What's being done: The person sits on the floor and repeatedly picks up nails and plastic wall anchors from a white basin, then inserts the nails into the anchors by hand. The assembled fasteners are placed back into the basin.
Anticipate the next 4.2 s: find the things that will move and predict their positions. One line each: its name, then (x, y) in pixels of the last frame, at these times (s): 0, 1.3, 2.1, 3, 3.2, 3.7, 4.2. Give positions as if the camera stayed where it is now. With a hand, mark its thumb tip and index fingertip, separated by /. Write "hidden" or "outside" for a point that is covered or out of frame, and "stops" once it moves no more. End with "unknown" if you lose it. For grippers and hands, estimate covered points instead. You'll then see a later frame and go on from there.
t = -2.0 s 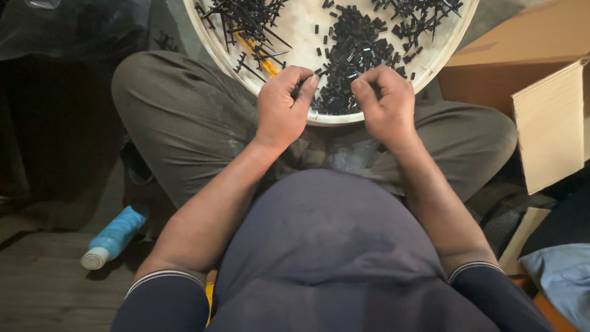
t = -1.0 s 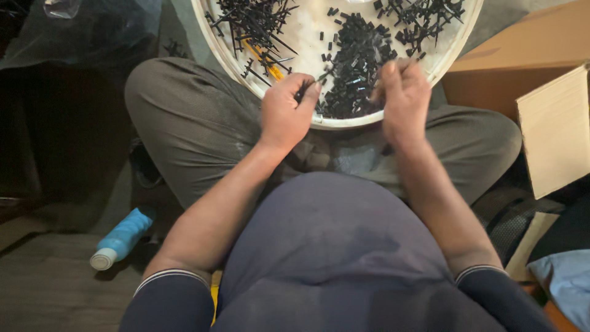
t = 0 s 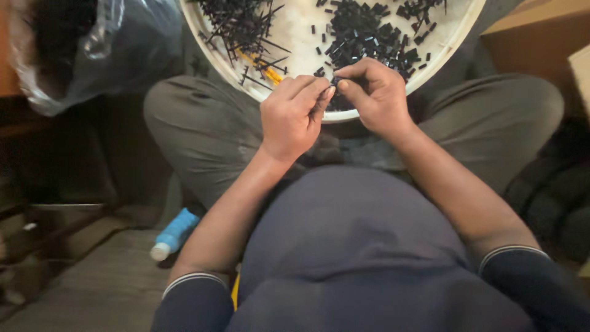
bunch of black plastic stems: (318, 97) (299, 75) (292, 85) (277, 87) (248, 97) (234, 116) (277, 130)
left hand: (331, 91)/(328, 84) (315, 68)/(314, 65) (315, 70)/(313, 67) (293, 76)/(293, 75) (265, 82)/(267, 81) (244, 101)/(251, 95) (288, 121)/(288, 118)
right hand: (342, 84)/(342, 76) (343, 64)/(334, 60) (350, 71)/(327, 55) (346, 61)/(330, 65) (332, 83)/(321, 81) (298, 101)/(297, 89) (332, 104)/(326, 92)

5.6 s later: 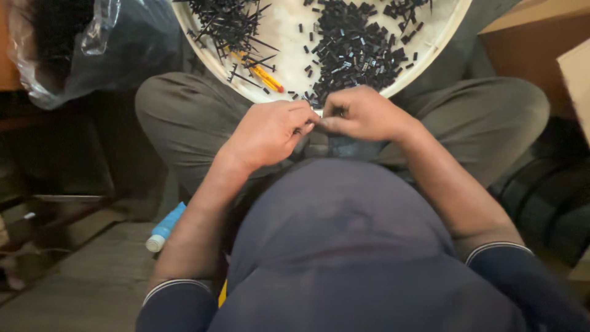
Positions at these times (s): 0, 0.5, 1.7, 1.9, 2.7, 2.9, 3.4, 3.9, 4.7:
bunch of black plastic stems: hidden (279, 109) (316, 65) (318, 69) (319, 72) (290, 52) (289, 53) (304, 65) (298, 61)
left hand: (309, 126)/(310, 122) (269, 89)/(278, 94) (326, 57)/(323, 51) (328, 64)/(325, 59) (326, 60)/(324, 54) (312, 46)/(312, 57) (312, 44)/(315, 51) (321, 58)/(321, 57) (316, 51)/(309, 67)
right hand: (326, 124)/(328, 116) (369, 51)/(368, 55) (340, 69)/(341, 55) (341, 68)/(339, 55) (334, 63)/(337, 65) (331, 74)/(339, 71) (365, 50)/(359, 45) (351, 47)/(344, 49) (327, 78)/(339, 77)

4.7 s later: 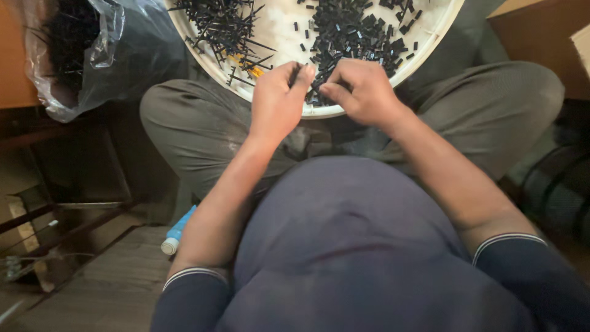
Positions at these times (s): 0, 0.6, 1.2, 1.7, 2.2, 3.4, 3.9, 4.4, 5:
yellow utility knife: (249, 67) (249, 67) (249, 67) (249, 67) (249, 67) (249, 67) (249, 67) (304, 54) (330, 52)
bunch of black plastic stems: (294, 76) (295, 77) (171, 108) (15, 105) hidden hidden hidden hidden hidden
left hand: (312, 66)/(306, 81) (312, 68)/(309, 73) (133, 87)/(153, 83) outside (117, 88)/(99, 78) (260, 106)/(267, 97) (278, 99)/(291, 101) (277, 88)/(293, 97) (294, 102)/(291, 96)
right hand: (324, 91)/(335, 89) (336, 68)/(332, 68) (374, 25)/(366, 22) (370, 9)/(361, 15) (293, 82)/(293, 74) (269, 111)/(261, 100) (288, 66)/(297, 54) (329, 69)/(327, 62) (333, 86)/(323, 75)

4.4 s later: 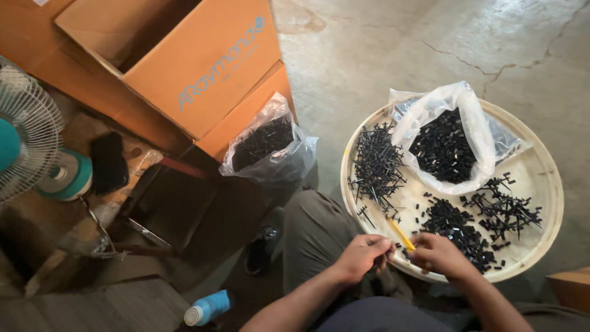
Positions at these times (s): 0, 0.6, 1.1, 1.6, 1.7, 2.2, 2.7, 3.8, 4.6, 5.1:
yellow utility knife: (400, 234) (427, 242) (423, 234) (428, 242) (427, 243) (417, 251) (411, 256) (426, 253) (401, 257) (336, 225)
small black plastic anchor: (397, 245) (397, 249) (397, 249) (398, 249) (395, 249) (400, 251) (398, 260) (391, 252) hidden hidden
left hand: (388, 241)/(393, 252) (397, 255)/(395, 250) (399, 248)/(399, 254) (393, 243)/(396, 249) (392, 242)/(396, 248) (397, 247)/(398, 252) (398, 253)/(398, 258) (389, 246)/(390, 254) (358, 235)/(356, 225) (324, 228)/(325, 223)
right hand: (412, 252)/(409, 248) (416, 263)/(410, 253) (403, 254)/(403, 255) (422, 249)/(409, 244) (424, 252)/(413, 241) (410, 256)/(400, 252) (390, 266)/(399, 267) (392, 260)/(403, 251) (397, 246)/(394, 235) (345, 237)/(344, 214)

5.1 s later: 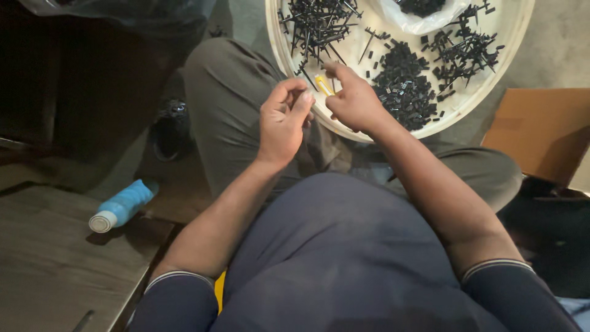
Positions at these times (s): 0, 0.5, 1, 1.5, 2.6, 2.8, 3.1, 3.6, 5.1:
yellow utility knife: (325, 89) (325, 85) (399, 93) stops
black plastic stem with anchors: hidden hidden (498, 72) (500, 60) (451, 94) (462, 111) (469, 114) (446, 98) (451, 110)
left hand: (308, 95)/(309, 86) (301, 97)/(288, 74) (327, 106)/(323, 91) (328, 109)/(323, 96) (449, 100)/(442, 96) (441, 118)/(443, 113) (471, 122)/(479, 114) (458, 94)/(456, 93) (464, 107)/(457, 105)
right hand: (333, 99)/(330, 65) (334, 108)/(328, 85) (484, 71)/(497, 63) (507, 57)/(513, 54) (456, 103)/(455, 98) (457, 117)/(462, 111) (467, 113)/(461, 115) (469, 113)/(465, 110) (450, 107)/(444, 116)

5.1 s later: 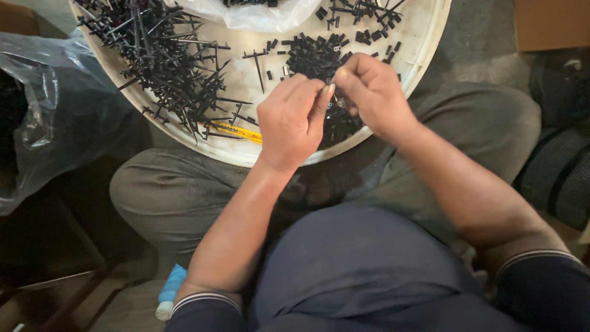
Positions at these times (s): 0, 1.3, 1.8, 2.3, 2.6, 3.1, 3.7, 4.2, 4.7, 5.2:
black plastic stem with anchors: (330, 87) (291, 109) hidden hidden hidden hidden hidden hidden hidden hidden
black plastic stem with anchors: hidden (401, 19) (341, 80) (335, 81) (344, 84) (347, 83) (336, 82) (293, 77) (331, 85) (335, 81)
left hand: (329, 88)/(320, 90) (289, 83)/(288, 88) (333, 99)/(327, 83) (331, 85)/(326, 85) (338, 89)/(332, 88) (344, 95)/(339, 92) (331, 91)/(327, 86) (310, 72)/(308, 87) (329, 87)/(319, 89) (327, 81)/(315, 88)
right hand: (342, 70)/(344, 80) (420, 12)/(422, 7) (357, 79)/(357, 69) (359, 72)/(352, 60) (353, 80)/(357, 77) (352, 64)/(359, 80) (352, 70)/(351, 76) (361, 67)/(370, 67) (338, 84)/(342, 83) (352, 76)/(347, 78)

